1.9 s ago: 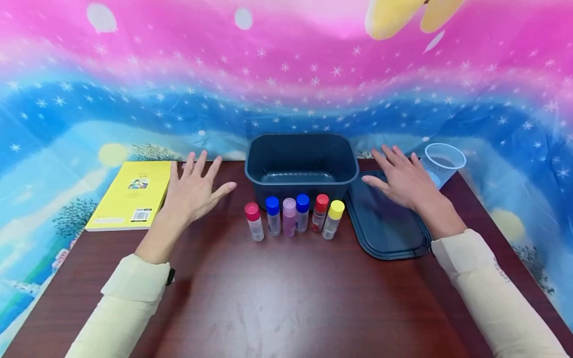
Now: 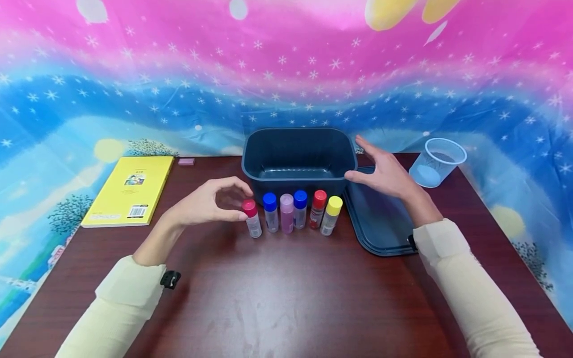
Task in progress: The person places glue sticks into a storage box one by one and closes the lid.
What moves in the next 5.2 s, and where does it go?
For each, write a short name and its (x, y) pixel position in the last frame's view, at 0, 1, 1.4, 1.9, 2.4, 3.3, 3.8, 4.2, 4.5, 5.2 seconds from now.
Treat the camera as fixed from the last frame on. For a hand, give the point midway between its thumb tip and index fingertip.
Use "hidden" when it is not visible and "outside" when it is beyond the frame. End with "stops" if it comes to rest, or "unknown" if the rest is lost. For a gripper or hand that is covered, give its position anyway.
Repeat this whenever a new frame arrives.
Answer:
clear glue stick with magenta cap: (252, 219) (249, 212) (230, 189) (230, 172) (242, 158) (264, 144) (278, 146) (284, 149) (287, 154) (286, 157)
left hand: (251, 208) (241, 198) (211, 175) (201, 159) (216, 149) (256, 127) (277, 126) (287, 131) (291, 136) (291, 140)

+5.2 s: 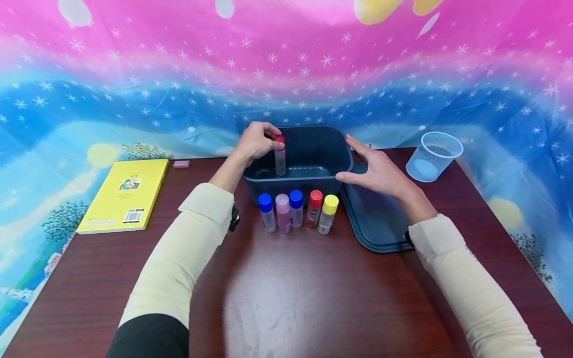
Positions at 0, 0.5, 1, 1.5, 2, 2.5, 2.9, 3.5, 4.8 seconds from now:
clear glue stick with blue cap: (267, 213) (267, 213) (267, 213) (267, 213) (267, 213) (266, 212) (266, 213) (258, 201) (270, 144)
left hand: (285, 139) (283, 135) (281, 137) (279, 153) (271, 182) (270, 201) (269, 204) (255, 184) (260, 124)

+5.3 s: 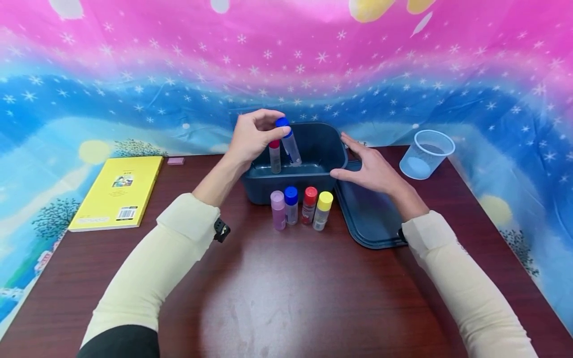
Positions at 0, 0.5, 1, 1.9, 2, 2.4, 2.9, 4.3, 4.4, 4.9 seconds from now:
clear glue stick with blue cap: (289, 142) (298, 149) (301, 153) stops
left hand: (290, 121) (304, 130) (309, 138) (307, 130) (307, 130) (304, 133) (290, 155) (283, 199) (283, 200) (278, 200)

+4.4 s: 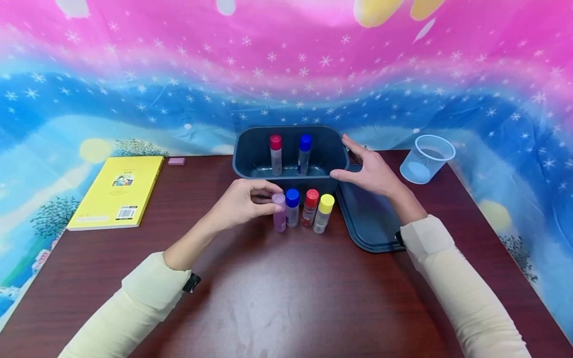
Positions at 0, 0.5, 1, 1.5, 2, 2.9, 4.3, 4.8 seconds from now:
translucent purple glue stick: (279, 213) (276, 212) (259, 192) (255, 160) (269, 150) (283, 158) stops
left hand: (285, 201) (280, 202) (252, 171) (236, 137) (255, 130) (287, 142) (292, 144) (290, 139)

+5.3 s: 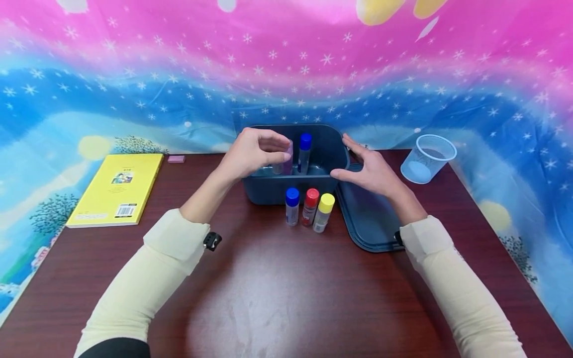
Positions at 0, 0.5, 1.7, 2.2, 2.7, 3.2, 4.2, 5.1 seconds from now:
clear glue stick with blue cap: (292, 207) (292, 207) (287, 205) (273, 178) (265, 153) (265, 151) (275, 163) (272, 164)
left hand: (293, 150) (296, 182) (292, 190) (261, 158) (245, 135) (266, 134) (281, 152) (279, 151)

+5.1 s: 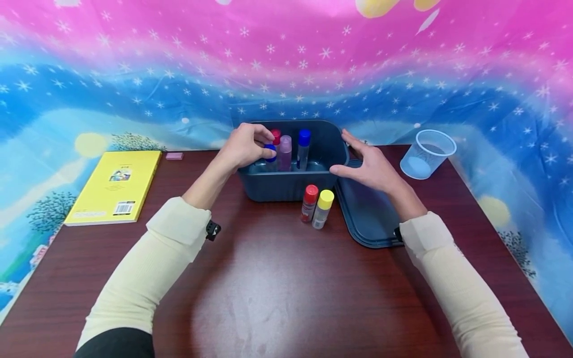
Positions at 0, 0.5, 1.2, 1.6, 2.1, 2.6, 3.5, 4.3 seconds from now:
clear glue stick with yellow cap: (322, 210) (322, 210) (322, 210) (322, 210) (323, 210) (331, 202) (348, 167) (326, 143)
left hand: (277, 147) (267, 140) (237, 137) (233, 140) stops
right hand: (340, 149) (345, 147) (344, 177) (332, 193) (328, 199) (343, 186) (375, 144) (347, 124)

